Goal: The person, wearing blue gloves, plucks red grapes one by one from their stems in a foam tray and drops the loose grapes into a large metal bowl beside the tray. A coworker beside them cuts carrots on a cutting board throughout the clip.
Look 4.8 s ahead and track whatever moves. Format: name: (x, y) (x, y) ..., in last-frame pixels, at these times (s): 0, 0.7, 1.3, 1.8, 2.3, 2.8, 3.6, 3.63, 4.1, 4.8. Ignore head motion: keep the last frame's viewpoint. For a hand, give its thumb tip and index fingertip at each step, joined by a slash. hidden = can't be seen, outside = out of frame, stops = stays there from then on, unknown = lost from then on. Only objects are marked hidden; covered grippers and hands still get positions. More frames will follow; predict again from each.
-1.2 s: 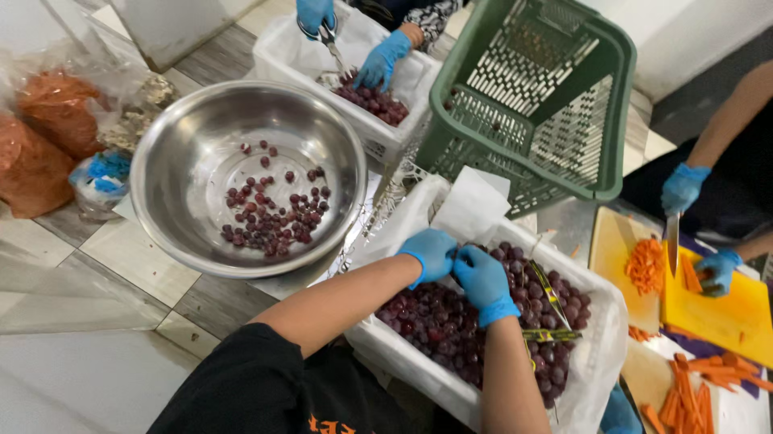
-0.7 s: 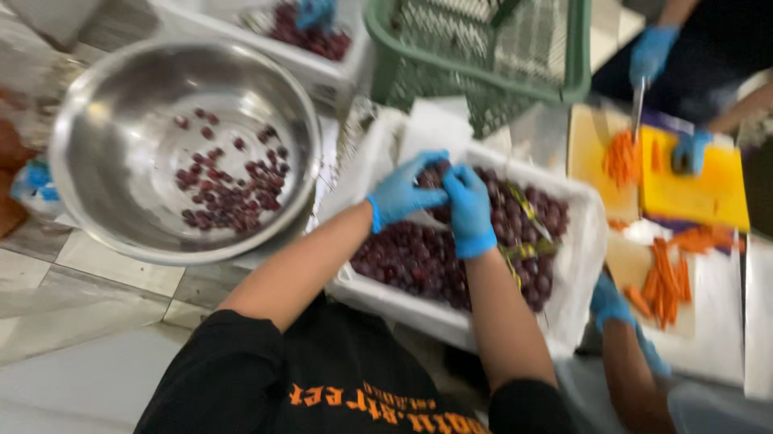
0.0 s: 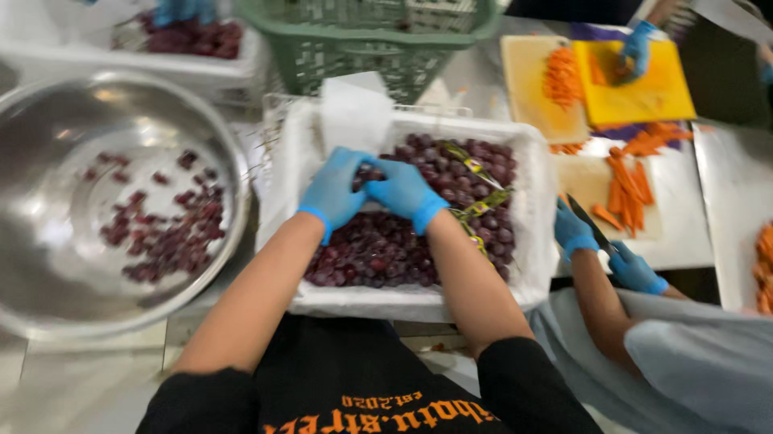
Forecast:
small bunch of red grapes: (366, 177) (355, 175) (353, 167) (356, 170) (352, 173) (355, 147) (366, 158) (366, 157) (341, 156) (353, 147)
left hand: (366, 186)/(371, 163) (365, 187)/(356, 169) (361, 170)/(359, 159) (363, 169)/(361, 160) (359, 169)/(357, 164) (372, 151)/(371, 143) (379, 162)/(374, 149) (378, 161)/(374, 148) (355, 146)/(348, 138) (349, 140)/(369, 137)
right hand: (369, 188)/(365, 176) (366, 182)/(365, 181) (368, 170)/(361, 170) (367, 175)/(369, 168) (361, 176)/(366, 167) (420, 148)/(413, 138) (381, 170)/(378, 164) (380, 169)/(377, 164) (393, 152)/(397, 156) (396, 139)/(388, 135)

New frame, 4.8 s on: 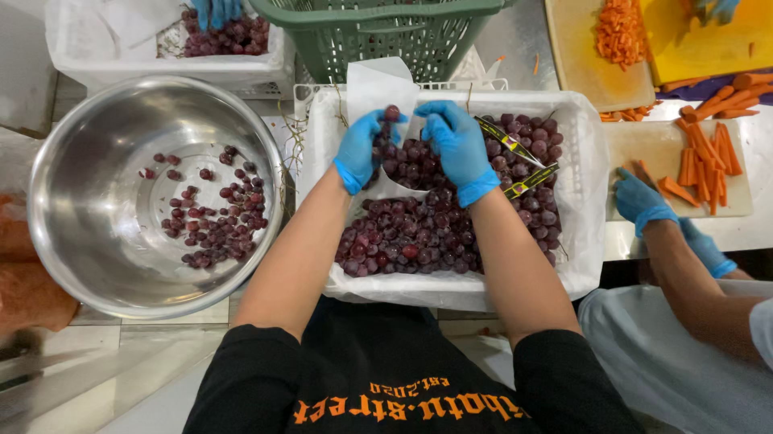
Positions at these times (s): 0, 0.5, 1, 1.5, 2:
small bunch of red grapes: (385, 130) (407, 135) (402, 137) (387, 131) (402, 128)
left hand: (380, 124)/(401, 118) (411, 146)/(410, 136) (404, 133)/(401, 132) (384, 125)/(396, 110) (404, 136)/(400, 122)
right hand: (429, 118)/(420, 114) (414, 138)/(420, 122) (416, 135)/(415, 138) (421, 127)/(415, 117) (413, 138)/(414, 118)

